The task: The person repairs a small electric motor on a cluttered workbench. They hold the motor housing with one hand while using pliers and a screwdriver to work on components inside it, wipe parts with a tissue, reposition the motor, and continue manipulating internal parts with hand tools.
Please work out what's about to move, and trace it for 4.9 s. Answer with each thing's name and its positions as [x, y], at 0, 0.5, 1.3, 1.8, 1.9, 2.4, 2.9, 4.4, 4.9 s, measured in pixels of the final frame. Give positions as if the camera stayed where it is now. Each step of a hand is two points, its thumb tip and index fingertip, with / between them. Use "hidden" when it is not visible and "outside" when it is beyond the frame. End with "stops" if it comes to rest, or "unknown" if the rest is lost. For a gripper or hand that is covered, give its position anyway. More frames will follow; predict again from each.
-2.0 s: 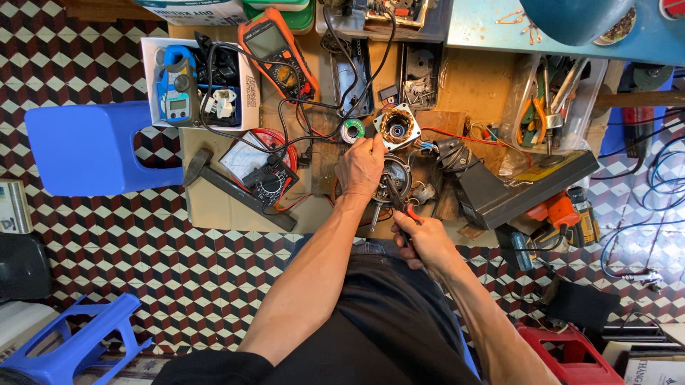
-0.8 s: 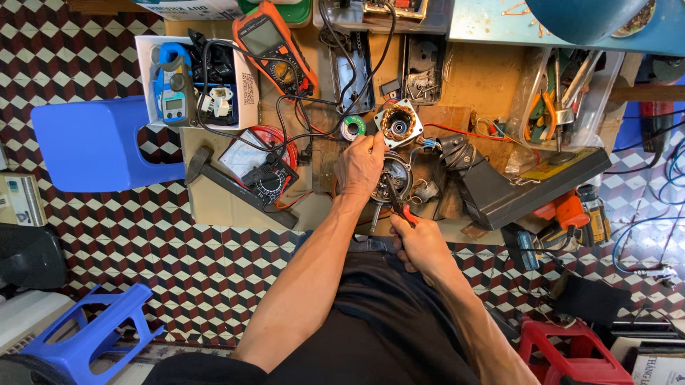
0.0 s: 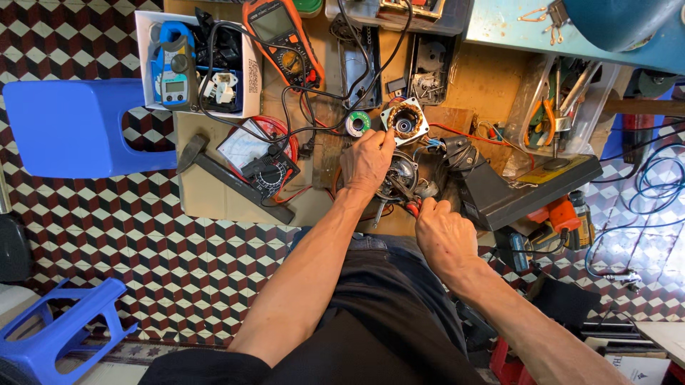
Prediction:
red and black handled pliers: [411, 203] [412, 206] [411, 209] [409, 207] [408, 206] [409, 207] [409, 207] [393, 213] [389, 211]
left hand: [393, 131]/[385, 143] [394, 129]/[385, 139] [396, 133]/[384, 145] [407, 140]/[387, 150] [406, 139]/[386, 149] [405, 137]/[385, 148] [403, 136]/[385, 148] [401, 131]/[385, 142] [398, 132]/[384, 143]
right hand: [425, 214]/[436, 214] [413, 215]/[429, 216] [402, 209]/[403, 224] [402, 212]/[417, 221] [407, 217]/[424, 220] [404, 216]/[419, 219] [399, 212]/[401, 228] [396, 212]/[379, 221] [396, 208]/[379, 215]

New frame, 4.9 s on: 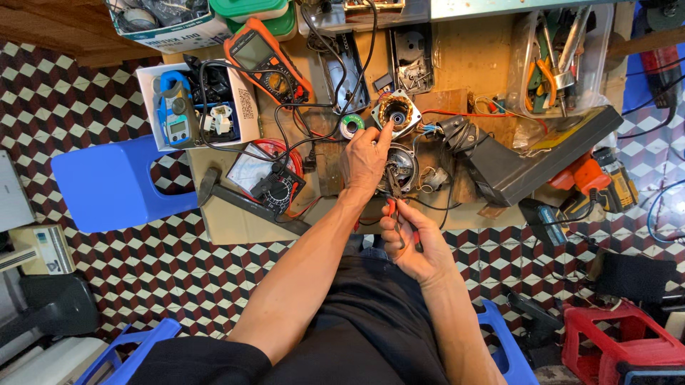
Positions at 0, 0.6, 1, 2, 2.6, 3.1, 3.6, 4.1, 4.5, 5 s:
red and black handled pliers: [397, 205] [403, 199] [417, 195] [431, 194] [426, 192] [419, 194] [427, 195] [423, 183] [408, 196] [414, 201]
right hand: [404, 201]/[388, 210] [411, 196]/[404, 213] [417, 187]/[423, 208] [429, 202]/[436, 219] [423, 200]/[428, 215] [412, 202]/[420, 222] [422, 202]/[433, 219] [413, 190]/[433, 204] [401, 202]/[418, 235] [410, 213]/[419, 238]

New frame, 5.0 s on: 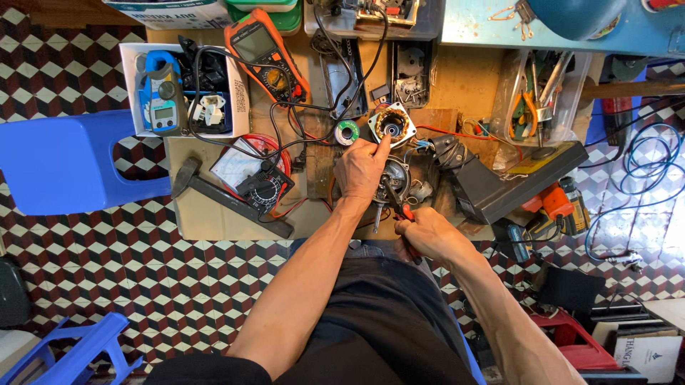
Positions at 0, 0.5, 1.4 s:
right hand: [397, 224]/[404, 249] [398, 225]/[401, 243] [386, 215]/[387, 233]

